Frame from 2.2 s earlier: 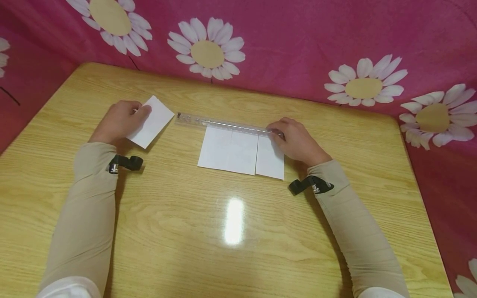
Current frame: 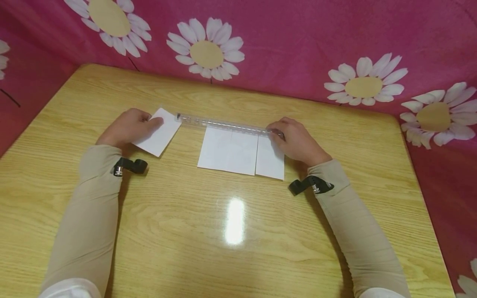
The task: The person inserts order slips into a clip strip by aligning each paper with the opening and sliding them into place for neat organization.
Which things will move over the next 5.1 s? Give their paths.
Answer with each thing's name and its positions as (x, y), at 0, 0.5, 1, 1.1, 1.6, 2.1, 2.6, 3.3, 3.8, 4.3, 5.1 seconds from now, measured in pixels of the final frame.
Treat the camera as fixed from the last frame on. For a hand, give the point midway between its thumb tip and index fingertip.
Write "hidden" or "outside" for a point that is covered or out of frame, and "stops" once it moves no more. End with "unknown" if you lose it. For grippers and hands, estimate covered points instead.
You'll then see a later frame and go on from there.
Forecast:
white paper order slip: (158, 132) (161, 132) (164, 134) (166, 135) (169, 136) (172, 137) (176, 139) (179, 139) (181, 138) (182, 138) (185, 140)
left hand: (166, 125) (169, 126) (173, 130) (174, 131) (177, 134) (180, 136) (182, 137) (185, 137) (187, 136) (188, 137) (191, 138)

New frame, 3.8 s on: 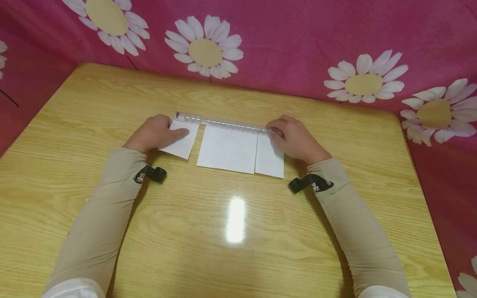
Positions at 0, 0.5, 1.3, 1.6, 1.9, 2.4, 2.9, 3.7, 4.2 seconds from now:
white paper order slip: (180, 137) (181, 137) (185, 139) (186, 139) (187, 139) stops

